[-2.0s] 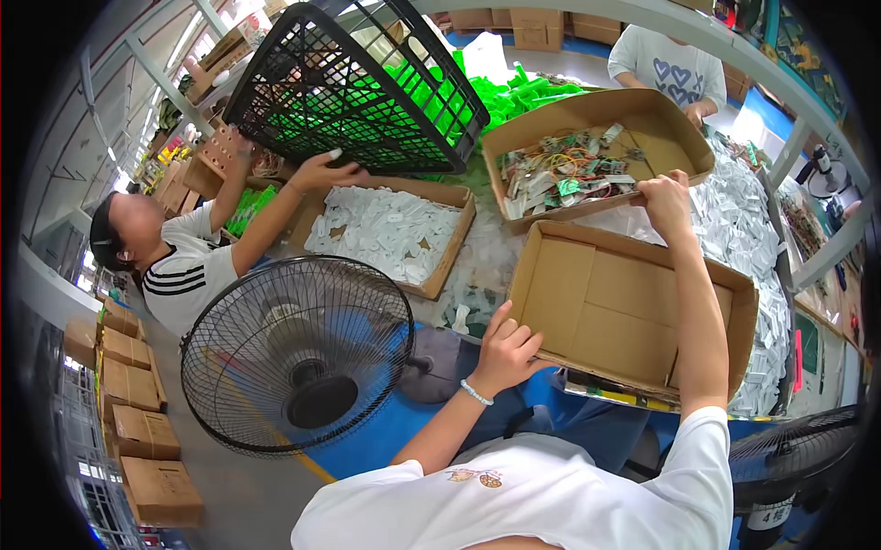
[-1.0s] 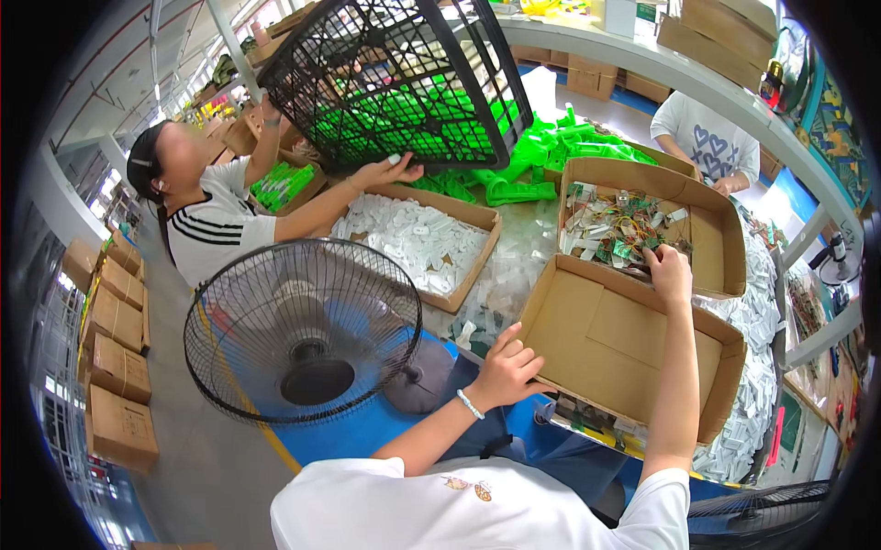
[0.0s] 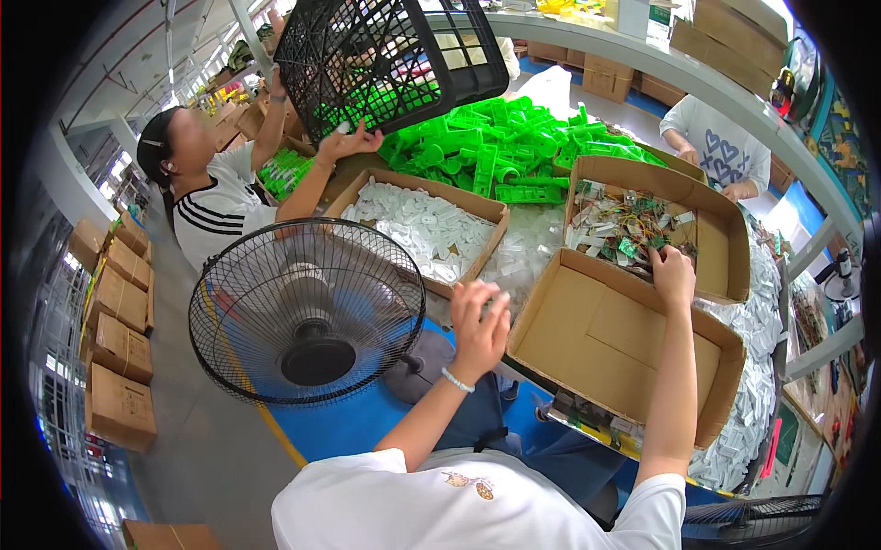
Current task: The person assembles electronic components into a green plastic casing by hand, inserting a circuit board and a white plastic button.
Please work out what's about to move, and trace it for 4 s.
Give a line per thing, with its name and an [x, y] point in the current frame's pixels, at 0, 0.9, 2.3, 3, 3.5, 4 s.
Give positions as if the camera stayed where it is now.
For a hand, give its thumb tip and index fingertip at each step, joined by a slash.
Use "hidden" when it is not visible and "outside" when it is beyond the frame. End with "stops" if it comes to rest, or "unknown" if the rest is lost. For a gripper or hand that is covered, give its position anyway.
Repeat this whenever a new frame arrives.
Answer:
green plastic casing: hidden hidden hidden [574, 166] [534, 317] [540, 293]
left hand: [508, 314]/[506, 296] [493, 286]/[492, 273] [554, 358]/[558, 346] [550, 340]/[554, 327] [508, 314]/[548, 304] [524, 298]/[549, 293]
right hand: [654, 249]/[662, 260] [655, 247]/[663, 257] [534, 186]/[523, 182] [608, 191]/[605, 178] [544, 404]/[535, 378] [702, 247]/[701, 239]

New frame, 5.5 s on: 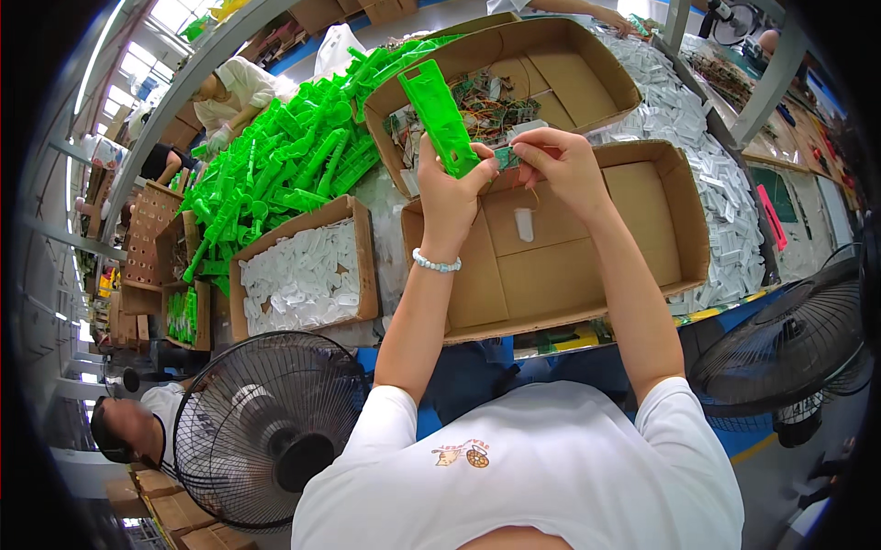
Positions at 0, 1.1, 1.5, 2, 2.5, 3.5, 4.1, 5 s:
green plastic casing: [439, 118] [480, 140] [482, 143] [481, 143] [486, 144] [439, 131] [482, 157] [514, 188]
small circuit board with wires: [505, 157] [483, 172] [484, 180] [480, 177] [482, 175] [452, 160] [479, 191] [497, 225]
left hand: [496, 161]/[465, 132] [462, 154]/[462, 124] [467, 171]/[463, 131] [465, 166]/[462, 131] [466, 165]/[468, 129] [434, 156]/[423, 116] [468, 165]/[468, 133] [488, 183]/[523, 171]
right hand: [517, 148]/[514, 148] [503, 165]/[500, 163] [500, 171]/[501, 165] [498, 173]/[505, 167] [500, 167]/[492, 154] [500, 232]/[493, 220] [549, 140]/[549, 125] [547, 137]/[542, 115]

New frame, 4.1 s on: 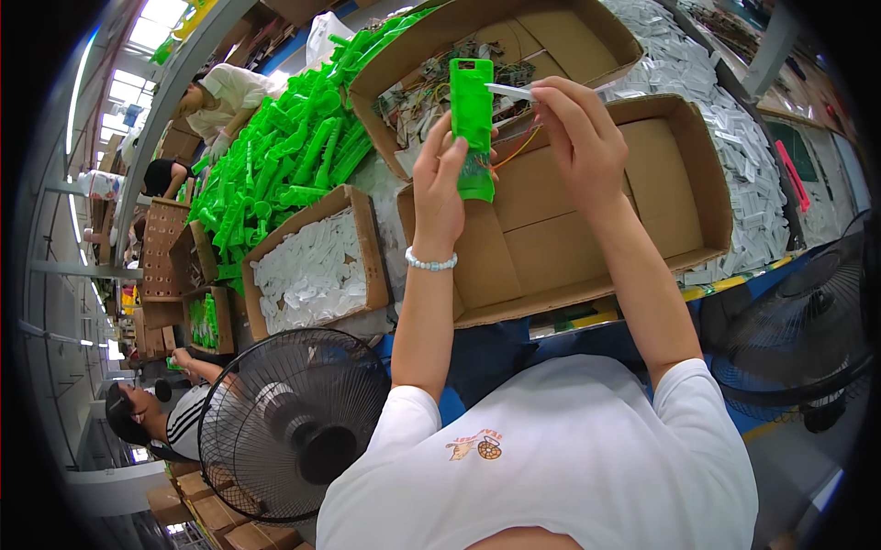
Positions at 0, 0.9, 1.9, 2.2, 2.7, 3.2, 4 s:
green plastic casing: [472, 129] [509, 160] [515, 147] [520, 138] [484, 162] [423, 233] [428, 377]
small circuit board with wires: [474, 166] [494, 202] [507, 192] [520, 179] [491, 204] [469, 313] [450, 402]
left hand: [457, 140]/[455, 106] [479, 158]/[517, 140] [495, 155]/[487, 127] [508, 149]/[500, 113] [449, 179]/[430, 118] [405, 230]/[393, 198] [409, 382]/[422, 350]
right hand: [541, 103]/[537, 87] [539, 100]/[529, 77] [515, 130]/[504, 114] [517, 112]/[512, 96] [501, 168]/[478, 113] [453, 242]/[415, 210] [345, 261]/[343, 247]

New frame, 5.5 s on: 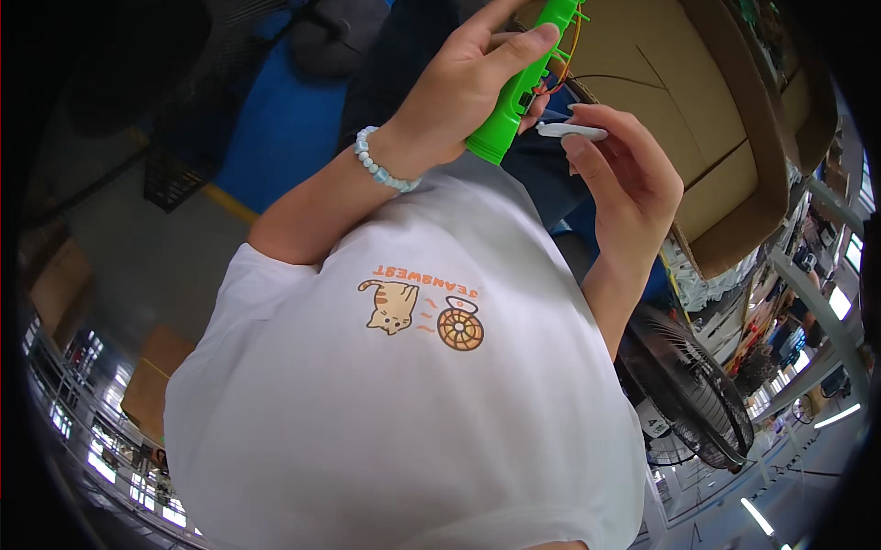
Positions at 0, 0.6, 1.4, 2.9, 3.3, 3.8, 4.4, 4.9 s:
green plastic casing: [530, 66] [578, 61] [609, 56] [659, 77] [661, 82] [662, 80] [665, 53] [665, 74]
small circuit board with wires: [527, 100] [555, 101] [578, 102] [605, 107] [608, 113] [632, 107] [643, 85] [637, 110]
white oval plastic button: [573, 132] [601, 144] [649, 151] [654, 154] [664, 153] [675, 153] [692, 165] [661, 132]
left hand: [548, 34]/outside outside/[622, 9] [586, 2]/[624, 17] [599, 90]/[643, 36] [590, 82]/[643, 36] [636, 55]/[662, 35] [661, 21]/[683, 31] [681, 77]/[672, 42]
right hand: [577, 143]/[577, 109] [612, 148]/[620, 119] [620, 121]/[624, 115] [616, 124]/[624, 108] [621, 131]/[628, 116] [650, 125]/[647, 108] [703, 173]/[713, 149] [673, 142]/[688, 120]

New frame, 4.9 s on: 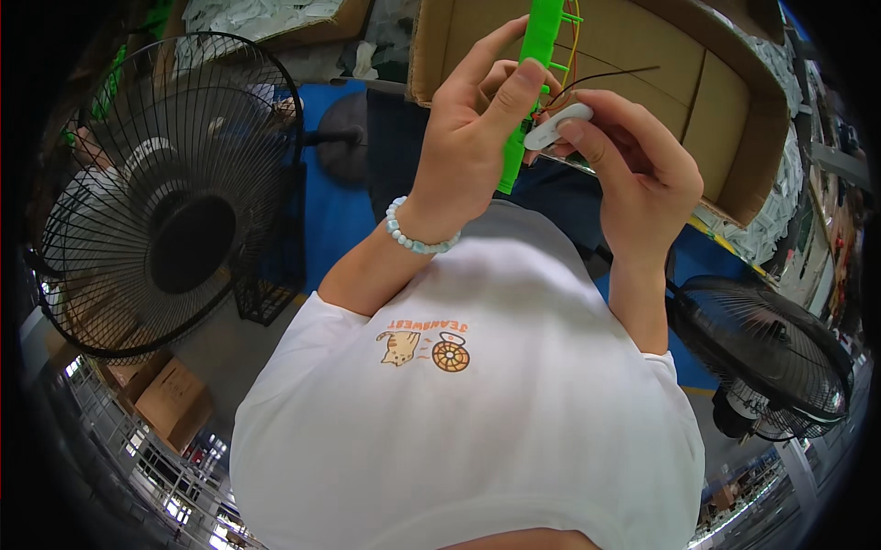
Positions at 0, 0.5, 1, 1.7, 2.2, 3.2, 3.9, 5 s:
green plastic casing: [533, 69] [541, 78] [540, 82] [534, 76] [525, 53] [529, 20] outside [514, 8]
small circuit board with wires: [531, 121] hidden hidden hidden hidden [525, 61] [552, 58] [527, 52]
white oval plastic button: [557, 126] [547, 139] [532, 136] [528, 132] [522, 107] [486, 45] [541, 58] [511, 41]
left hand: [530, 67]/[529, 29] [516, 75]/[535, 44] [510, 89]/[511, 42] [486, 80]/[491, 28] [503, 60]/[502, 16] outside/[553, 1] [521, 14]/outside [465, 61]/[460, 10]
right hand: [576, 127]/[576, 95] [566, 140]/[565, 103] [549, 133]/[556, 107] [538, 132]/[547, 120] [536, 105]/[535, 90] [542, 116]/[594, 63] [524, 98]/[545, 47] [536, 73]/[555, 53]

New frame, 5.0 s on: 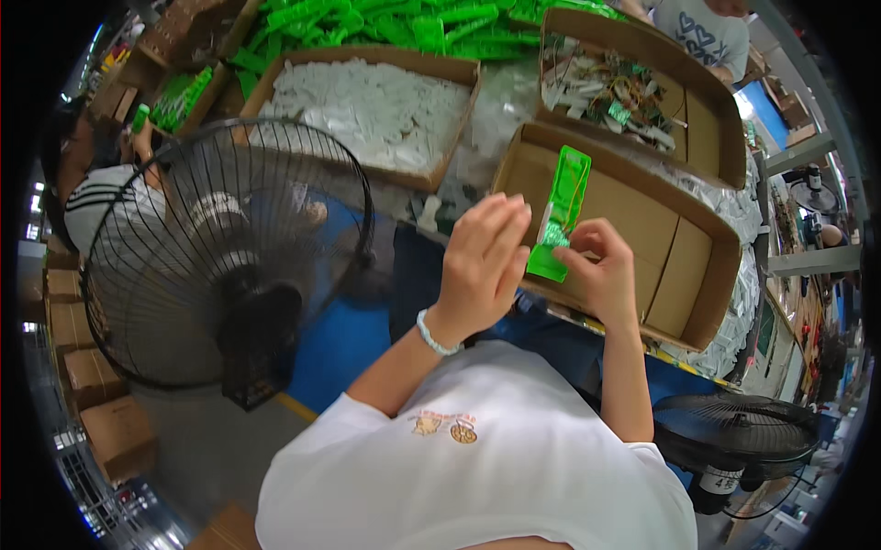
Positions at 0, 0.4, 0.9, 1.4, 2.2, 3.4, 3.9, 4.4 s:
green plastic casing: [560, 213] [513, 195] [524, 202] stops
small circuit board with wires: [555, 236] [510, 218] [505, 227] stops
small circuit board with wires: hidden hidden hidden hidden [688, 128] [597, 235] [592, 248] [634, 245]
left hand: [520, 245]/[526, 208] [520, 253]/[523, 247] [515, 258]/[525, 240] [515, 255]/[523, 236] [527, 248]/[538, 231] [579, 213]/[583, 195] [430, 46]/[425, 39] outside
right hand: [558, 252]/[572, 237] [544, 242]/[537, 227] [669, 90]/[669, 82] [671, 59]/[676, 52] [704, 128]/[694, 119] [612, 240]/[610, 234] [610, 255]/[607, 248] [647, 259]/[649, 250]

